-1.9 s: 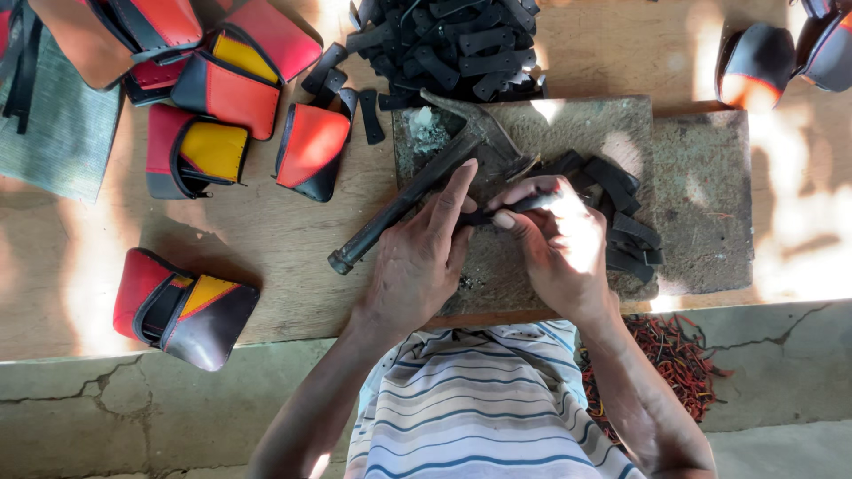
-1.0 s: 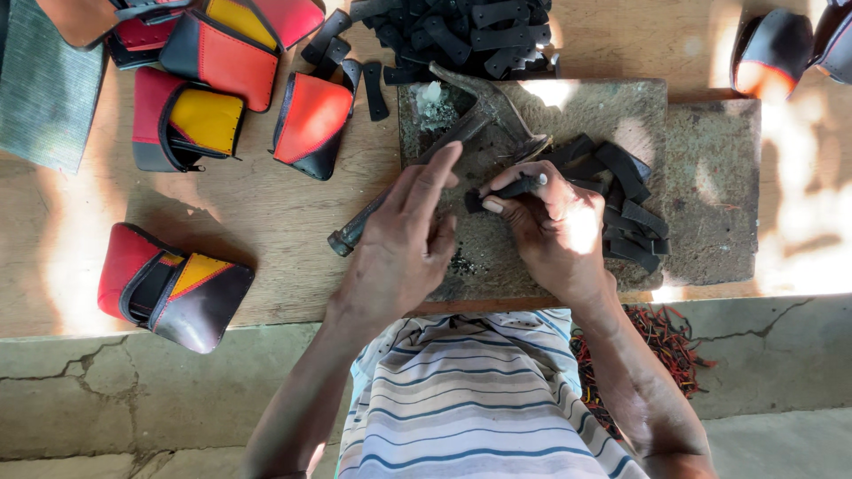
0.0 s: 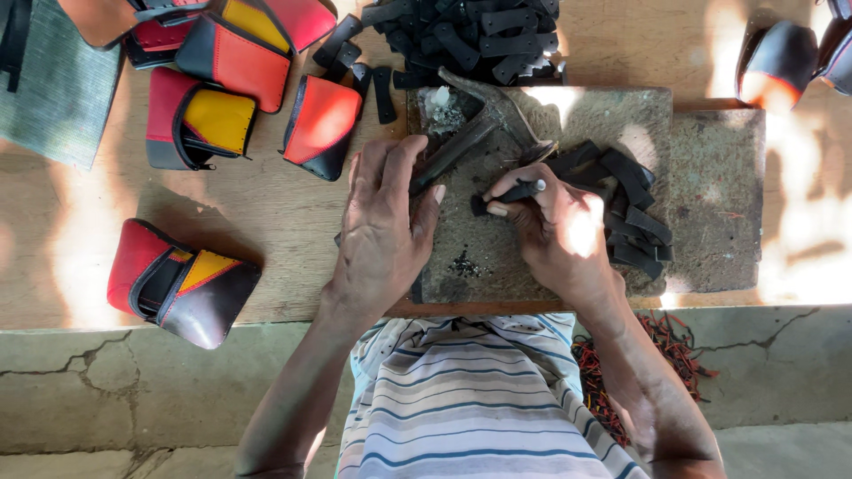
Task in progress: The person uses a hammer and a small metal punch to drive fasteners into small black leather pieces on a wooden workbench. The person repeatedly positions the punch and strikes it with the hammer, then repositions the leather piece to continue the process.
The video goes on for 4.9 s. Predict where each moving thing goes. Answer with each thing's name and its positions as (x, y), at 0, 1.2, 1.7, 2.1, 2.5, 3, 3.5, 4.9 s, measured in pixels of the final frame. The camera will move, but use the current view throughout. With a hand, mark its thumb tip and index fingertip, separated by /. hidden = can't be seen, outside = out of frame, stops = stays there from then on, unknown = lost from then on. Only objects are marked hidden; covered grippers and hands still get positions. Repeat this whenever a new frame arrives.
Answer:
claw hammer: (447, 154) (355, 47) (476, 191) (479, 139) (461, 137) stops
small metal punch: (519, 192) (513, 192) (521, 188) (527, 185) (553, 178) (557, 167) (574, 174) (530, 181)
small black leather strip: (481, 205) hidden hidden (492, 208) (499, 203) (499, 195) (500, 205) (487, 197)
left hand: (441, 191)/(420, 136) (355, 181)/(371, 102) (356, 242)/(419, 180) (452, 164)/(468, 117) (472, 190)/(481, 156) (500, 220)/(496, 175) (486, 224)/(484, 146) (408, 202)/(394, 144)
right hand: (520, 203)/(502, 186) (506, 201)/(522, 211) (509, 205)/(500, 190) (519, 208)/(503, 186) (519, 186)/(519, 175) (528, 172)/(530, 165) (540, 177)/(551, 168) (520, 194)/(512, 174)

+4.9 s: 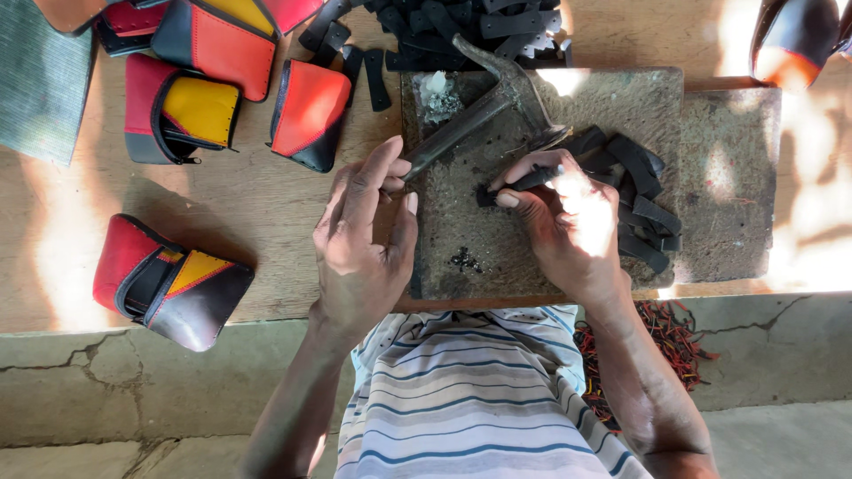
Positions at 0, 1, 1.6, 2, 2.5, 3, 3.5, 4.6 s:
claw hammer: (450, 136) (451, 140) (444, 132) (454, 166) (457, 170) (430, 121) (429, 71) (447, 140)
small metal punch: (532, 178) (516, 195) (515, 188) (505, 187) (507, 192) (507, 184) (524, 191) (641, 181)
small black leather strip: (487, 196) (484, 205) (491, 204) hidden hidden hidden (492, 207) (512, 198)
left hand: (406, 201)/(391, 142) (432, 168)/(398, 140) (370, 195)/(364, 150) (366, 207)/(406, 147) (377, 204)/(411, 150) (321, 180)/(312, 139) (372, 148)/(370, 76) (494, 217)/(496, 186)
right hand: (522, 192)/(515, 172) (532, 207)/(501, 189) (516, 205)/(501, 187) (517, 202)/(495, 180) (509, 200)/(502, 182) (517, 206)/(505, 194) (522, 208)/(506, 190) (608, 180)/(623, 164)

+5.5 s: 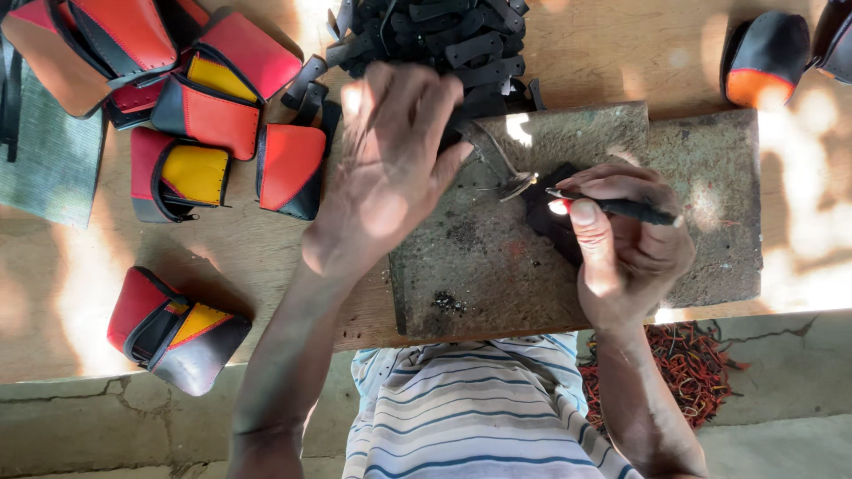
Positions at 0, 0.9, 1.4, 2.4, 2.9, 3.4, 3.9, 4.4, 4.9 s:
claw hammer: (482, 149) (482, 149) (482, 149) (482, 149) (482, 149) (482, 149) (482, 149) (482, 149) (412, 190)
small metal punch: (619, 208) (500, 173) (427, 156) (530, 231) (492, 233) (488, 233) (481, 236) (490, 234) (470, 237)
small black leather strip: hidden (486, 240) (459, 252) (466, 251) (445, 255) stops
left hand: (462, 154)/(453, 118) (470, 270)/(463, 234) (441, 279)/(447, 249) (455, 264)/(447, 203) (442, 271)/(437, 201) (348, 242)/(334, 199) (362, 230)/(347, 198) (381, 233)/(357, 203) (394, 224)/(369, 213)
right hand: (578, 203)/(593, 192) (470, 176)/(484, 162) (404, 155)/(410, 153) (503, 237)/(512, 223) (479, 242)/(468, 231) (480, 243)/(468, 236) (485, 248)/(457, 238) (496, 243)/(465, 236) (483, 245)/(453, 238)

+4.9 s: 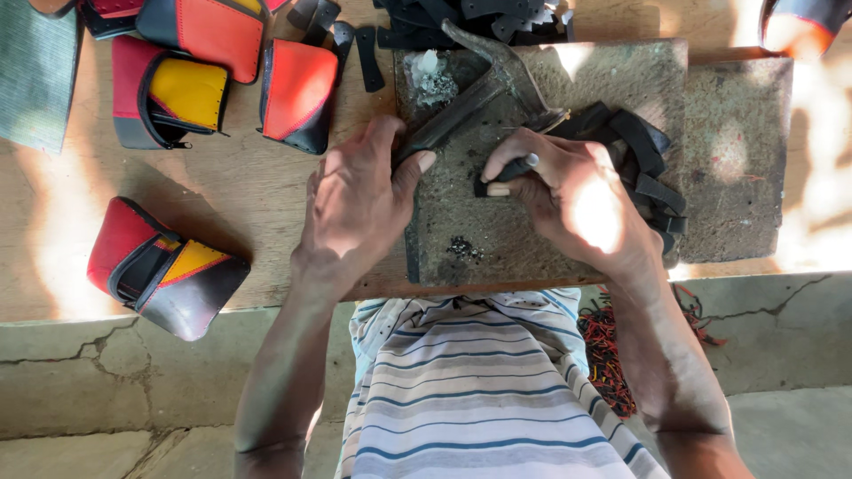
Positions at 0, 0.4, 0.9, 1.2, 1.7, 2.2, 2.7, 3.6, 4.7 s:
claw hammer: (450, 118) (415, 93) (406, 101) (404, 99) (450, 157) (472, 163) (399, 53) (445, 122) (445, 122)
small metal punch: (513, 169) (520, 158) (528, 160) (511, 170) (509, 177) (505, 183) (502, 167) (589, 148) (529, 173)
small black leather strip: (482, 186) (490, 185) (488, 188) (483, 188) (486, 192) hidden hidden (501, 210) (482, 196)
left hand: (428, 152)/(402, 139) (387, 141)/(361, 133) (369, 151)/(348, 145) (371, 148)/(354, 126) (356, 212)/(355, 121) (344, 191)/(368, 111) (338, 156)/(341, 100) (516, 228)/(495, 168) (441, 194)/(417, 109)
right hand: (524, 181)/(496, 168) (531, 186)/(503, 159) (530, 174)/(504, 163) (523, 189)/(498, 169) (519, 190)/(495, 172) (512, 191)/(498, 163) (517, 189)/(493, 174) (556, 155)/(561, 143) (517, 188)/(506, 170)

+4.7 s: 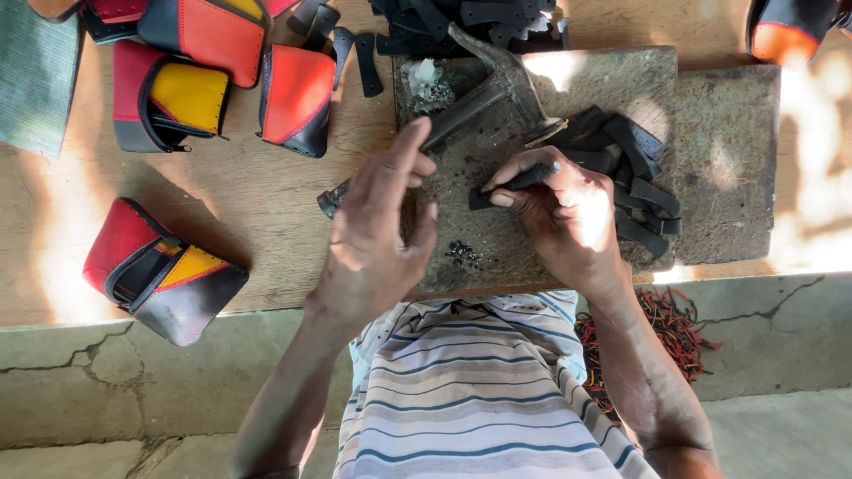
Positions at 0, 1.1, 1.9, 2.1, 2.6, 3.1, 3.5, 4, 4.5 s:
claw hammer: (449, 121) (449, 121) (445, 125) (445, 123) (443, 122) (377, 96) (459, 184) (459, 160) (461, 114)
small metal punch: (527, 177) (527, 185) (513, 184) (509, 173) (519, 173) (509, 182) (502, 192) (503, 186) (520, 182)
left hand: (440, 197)/(417, 113) (386, 174)/(370, 105) (416, 155)/(383, 115) (429, 151)/(396, 137) (426, 153)/(400, 142) (306, 172)/(282, 135) (372, 201)/(382, 146) (366, 187)/(359, 138) (425, 158)/(425, 120)
right hand: (516, 191)/(504, 174) (529, 198)/(496, 187) (526, 203)/(489, 183) (514, 192)/(490, 176) (525, 194)/(495, 181) (511, 201)/(491, 185) (514, 208)/(489, 195) (501, 205)/(494, 194) (518, 206)/(496, 189)

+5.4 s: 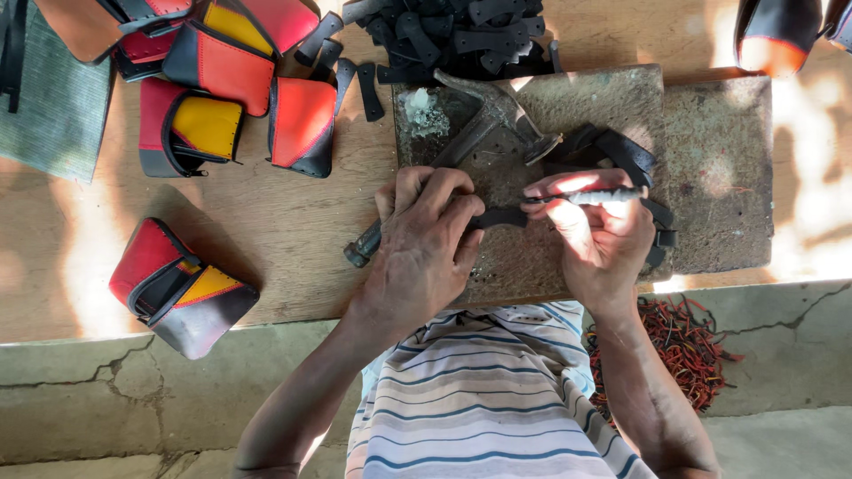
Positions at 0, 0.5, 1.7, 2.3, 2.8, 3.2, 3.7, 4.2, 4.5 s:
small metal punch: (588, 197) (536, 266) (568, 200) (538, 201) (516, 193) (513, 191) (511, 192) (505, 193) (500, 195)
small black leather strip: hidden hidden (496, 222) (484, 210) (471, 207) stops
left hand: (480, 240)/(478, 215) (552, 145)/(556, 114) (485, 242)/(481, 156) (479, 222)/(473, 142) (416, 192)/(418, 140) (370, 193)/(356, 136) (383, 189)/(371, 141) (396, 188)/(384, 147) (425, 194)/(404, 170)
right hand: (559, 196)/(562, 188) (501, 260)/(506, 233) (543, 207)/(571, 186) (516, 208)/(525, 190) (498, 202)/(504, 184) (490, 199)/(500, 185) (491, 205)/(494, 189) (507, 211)/(488, 188) (504, 211)/(486, 190)

